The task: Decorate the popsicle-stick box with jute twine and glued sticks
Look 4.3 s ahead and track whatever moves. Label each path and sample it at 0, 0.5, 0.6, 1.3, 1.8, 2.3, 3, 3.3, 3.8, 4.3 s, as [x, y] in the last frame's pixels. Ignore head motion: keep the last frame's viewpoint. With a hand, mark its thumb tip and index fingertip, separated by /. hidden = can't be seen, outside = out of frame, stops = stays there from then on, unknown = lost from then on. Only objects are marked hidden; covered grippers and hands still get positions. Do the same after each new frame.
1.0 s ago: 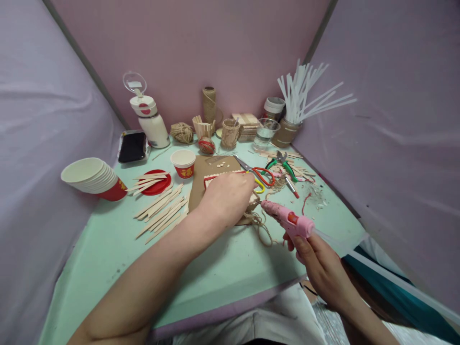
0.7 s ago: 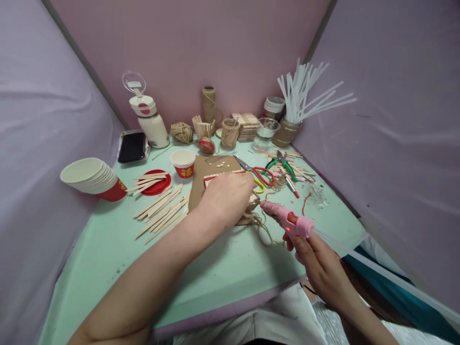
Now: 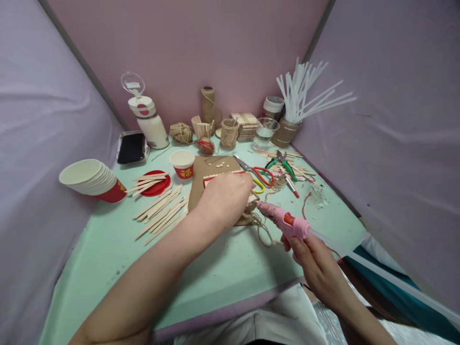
pink hot glue gun: [289, 222] [287, 223] [286, 222] [335, 209] [331, 217] stops
left hand: [252, 187]/[243, 192] [251, 188]/[243, 192] [250, 188]/[243, 193] [239, 194]/[236, 201] [243, 200]/[241, 204] [235, 203]/[233, 204] [228, 205]/[231, 205] stops
right hand: [291, 237]/[286, 246] [288, 237]/[283, 247] [290, 237]/[281, 246] [333, 216]/[331, 213] [311, 212]/[309, 194] [263, 203]/[257, 199] [262, 204]/[254, 200] stops

